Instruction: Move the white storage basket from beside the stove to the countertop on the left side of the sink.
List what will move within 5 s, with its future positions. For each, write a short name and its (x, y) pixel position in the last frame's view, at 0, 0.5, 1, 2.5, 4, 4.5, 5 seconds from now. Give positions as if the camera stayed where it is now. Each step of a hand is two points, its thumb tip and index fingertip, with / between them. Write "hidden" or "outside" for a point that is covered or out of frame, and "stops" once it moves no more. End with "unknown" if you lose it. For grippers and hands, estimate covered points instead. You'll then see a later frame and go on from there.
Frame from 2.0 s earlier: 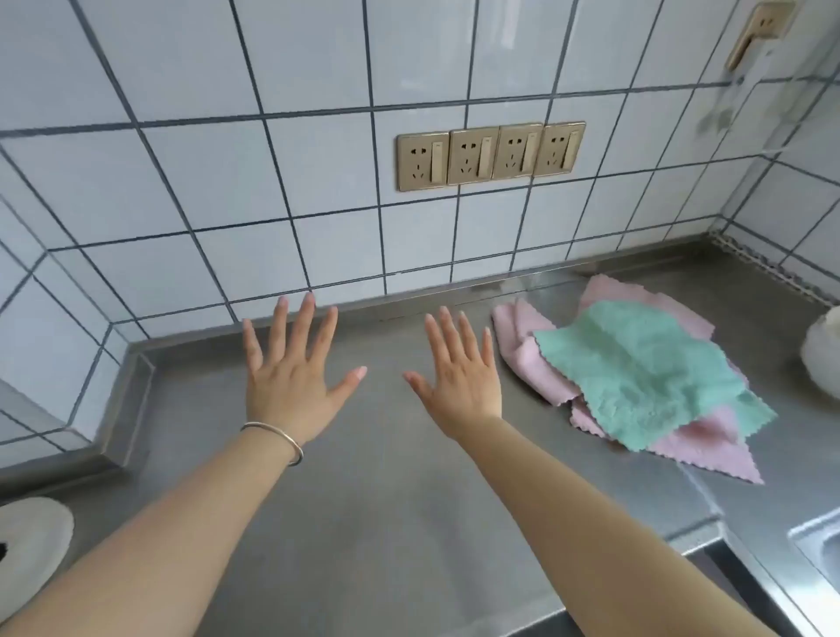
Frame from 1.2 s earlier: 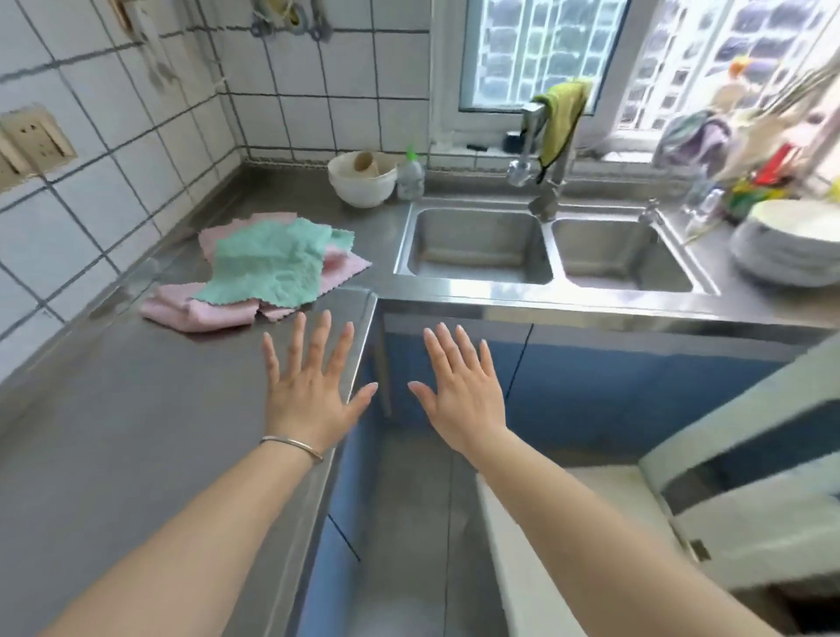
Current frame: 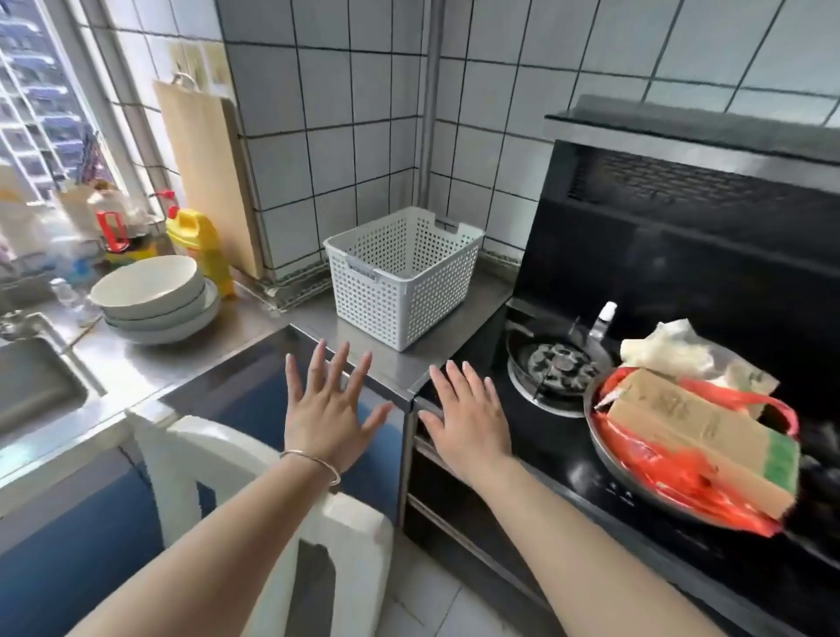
white perforated storage basket: (403, 276) (403, 276) (406, 274) (227, 257) hidden hidden hidden
left hand: (390, 401)/(369, 342) (397, 284)/(377, 255) (376, 243)/(350, 228) (48, 217)/(17, 226) unknown
right hand: (422, 405)/(435, 357) (421, 294)/(429, 267) (451, 221)/(453, 205) (319, 164)/(328, 178) unknown

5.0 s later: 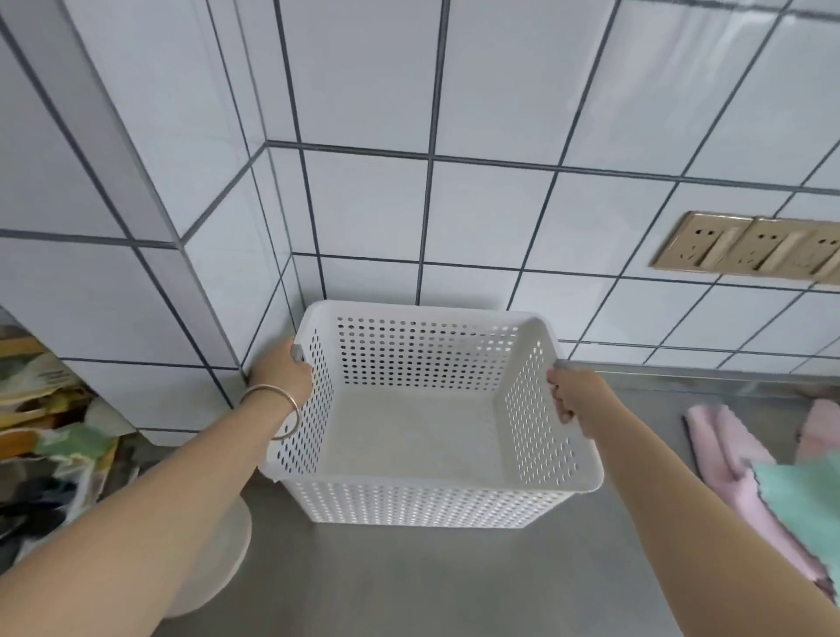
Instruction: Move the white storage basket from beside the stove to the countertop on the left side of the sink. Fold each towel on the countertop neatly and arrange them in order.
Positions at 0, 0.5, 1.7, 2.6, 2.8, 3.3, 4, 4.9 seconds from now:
white perforated storage basket: (427, 420) (423, 407) (393, 392) stops
pink and green towel: (805, 510) (805, 510) (805, 510) (809, 522) (800, 514) (827, 529) (658, 412) outside
left hand: (296, 366)/(301, 368) (287, 359)/(299, 349) (772, 582)/(753, 568) outside outside outside/(833, 499) (721, 434)/(787, 445) outside
right hand: (552, 380)/(550, 380) (545, 354)/(538, 370) outside outside outside outside outside outside

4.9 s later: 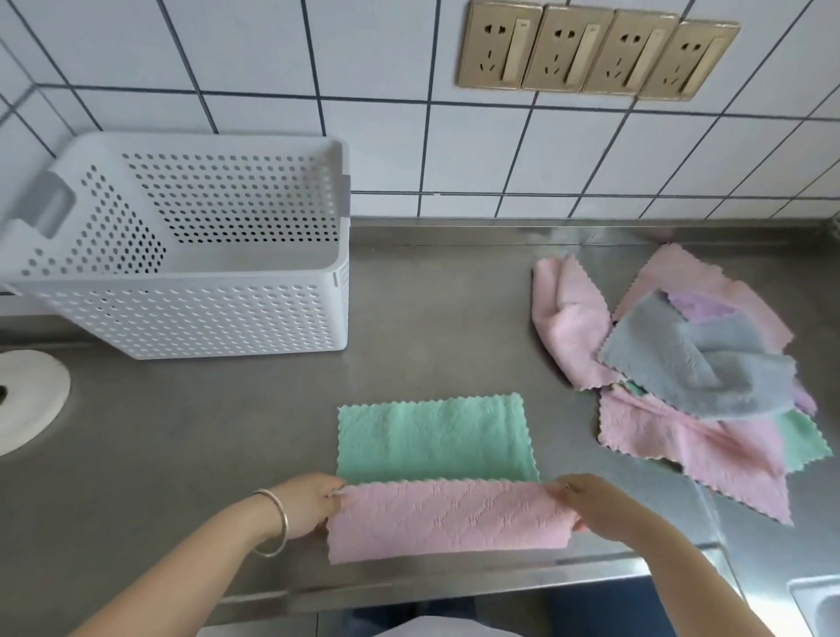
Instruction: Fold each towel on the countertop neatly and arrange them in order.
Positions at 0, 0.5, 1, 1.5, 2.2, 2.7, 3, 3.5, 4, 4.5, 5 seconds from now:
pink and green towel: (444, 483) (438, 452) (438, 447) (440, 447) (438, 448) (434, 453) (442, 453) (429, 446) (410, 433) (373, 438) (364, 446)
left hand: (346, 498)/(338, 513) (333, 418)/(335, 427) (335, 405)/(329, 418) (341, 407)/(329, 408) (406, 470)/(397, 433) (457, 491)/(443, 446) (471, 495)/(454, 450) (474, 408)/(478, 407) (436, 398)/(432, 415) (347, 415)/(341, 414) (328, 432)/(317, 423)
right hand: (551, 484)/(558, 502) (527, 411)/(520, 422) (521, 402)/(519, 411) (524, 403)/(534, 398) (505, 466)/(515, 454) (523, 469)/(544, 446) (515, 479)/(526, 484) (485, 455)/(496, 449) (431, 498)/(427, 444) (410, 522)/(387, 415) (413, 515)/(377, 428)

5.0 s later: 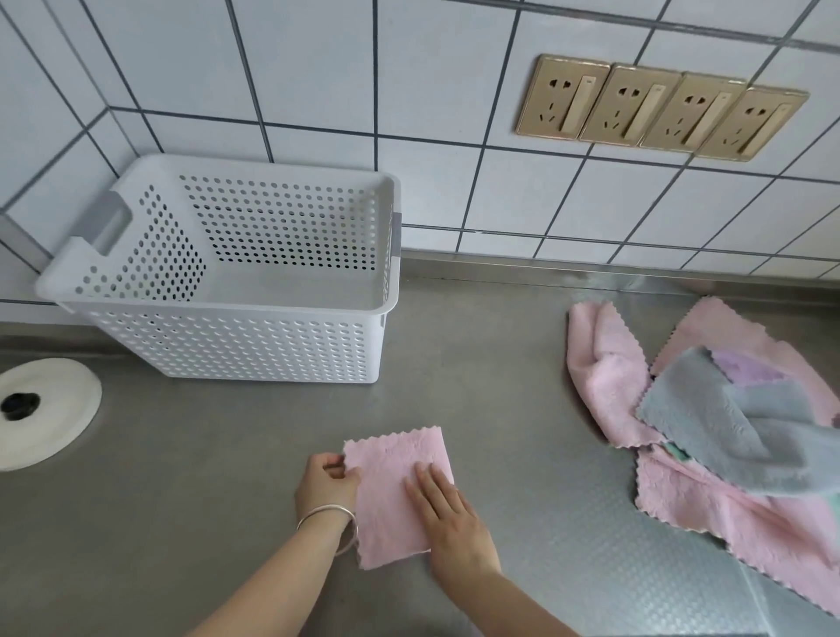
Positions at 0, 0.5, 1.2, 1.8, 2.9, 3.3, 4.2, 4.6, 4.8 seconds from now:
pink and green towel: (396, 496) (398, 491) (441, 421) (441, 315) (444, 324) stops
pink and green towel: (609, 370) (609, 370) (609, 370) (609, 370) (634, 361) (627, 402) (488, 449) (479, 524) (479, 508)
left hand: (354, 471)/(344, 460) (387, 520)/(372, 461) (431, 447)/(419, 408) (453, 335)/(428, 317) (597, 355)/(640, 307) (581, 357)/(548, 349) (373, 475)/(376, 478) (368, 553)/(369, 561) (372, 489)/(379, 490)
right hand: (437, 571)/(406, 472) (413, 516)/(412, 482) (444, 452)/(455, 406) (442, 344)/(444, 314) (614, 323)/(599, 326) (627, 356)/(624, 353) (591, 473)/(612, 497) (572, 566)/(602, 570) (566, 498)/(580, 512)

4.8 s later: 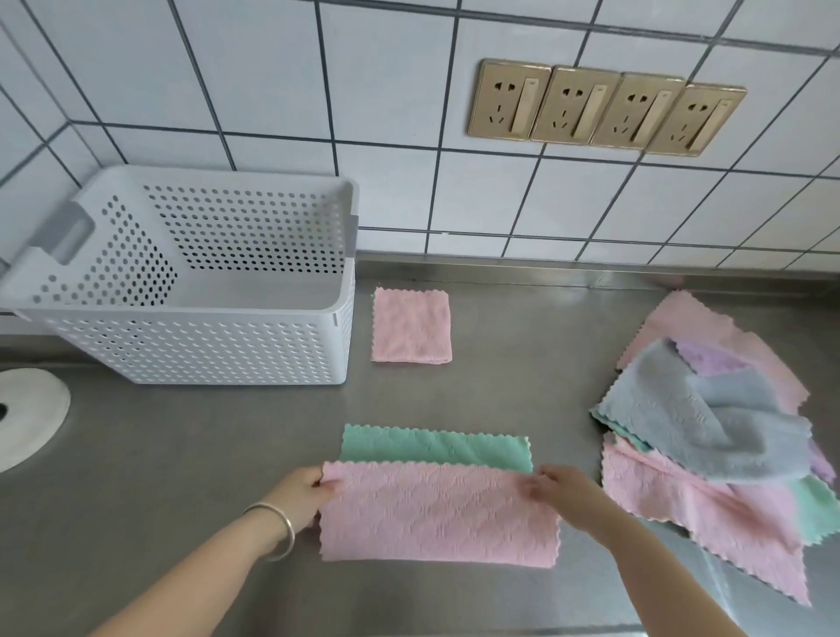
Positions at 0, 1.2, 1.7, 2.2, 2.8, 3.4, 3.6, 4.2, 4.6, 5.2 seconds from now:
pink and green towel: (440, 502) (438, 482) (436, 477) (434, 481) (427, 475) (403, 470) (391, 474) (381, 477) (397, 467) (494, 396)
left hand: (336, 487)/(344, 487) (346, 442)/(331, 429) (438, 501)/(437, 451) (432, 514)/(426, 469) (488, 520)/(490, 456) (418, 430)/(415, 456) (388, 438)/(389, 442) (355, 444)/(346, 448) (379, 496)/(378, 448) (483, 427)/(474, 394)
right hand: (527, 489)/(538, 502) (537, 469)/(556, 453) (537, 471)/(535, 472) (529, 464)/(532, 473) (531, 511)/(535, 516) (411, 519)/(406, 495) (405, 535)/(397, 465) (372, 552)/(388, 476) (372, 513)/(411, 462) (484, 431)/(506, 403)

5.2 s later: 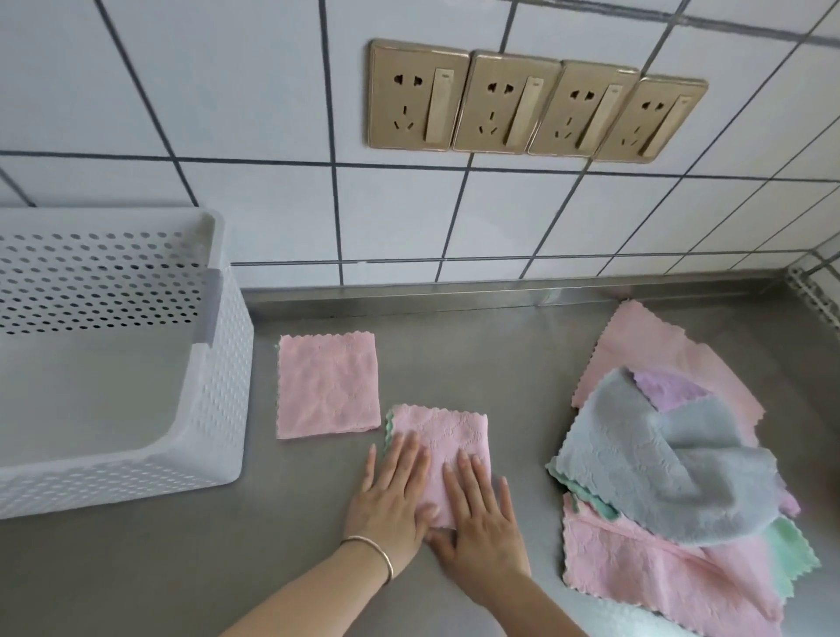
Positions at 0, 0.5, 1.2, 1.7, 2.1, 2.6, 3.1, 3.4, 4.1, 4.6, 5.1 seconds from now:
pink and green towel: (437, 460) (438, 355) (438, 362) stops
purple and gray towel: (665, 457) (665, 457) (665, 457) (682, 444) (688, 433) (430, 376) (359, 601) outside (367, 582) stops
left hand: (426, 503)/(414, 456) (441, 385)/(429, 343) (573, 475)/(570, 469) (634, 461)/(631, 454) (658, 401)/(635, 386) (234, 322)/(315, 340) outside outside (248, 528)/(242, 552) (260, 525)/(230, 528) (363, 600)/(350, 558)
right hand: (426, 511)/(452, 464) (432, 401)/(449, 354) (626, 510)/(632, 496) (713, 500)/(693, 498) (826, 455)/(806, 439) (667, 360)/(635, 334) outside outside (478, 540)/(469, 553) (476, 533)/(494, 529) (479, 620)/(494, 614)

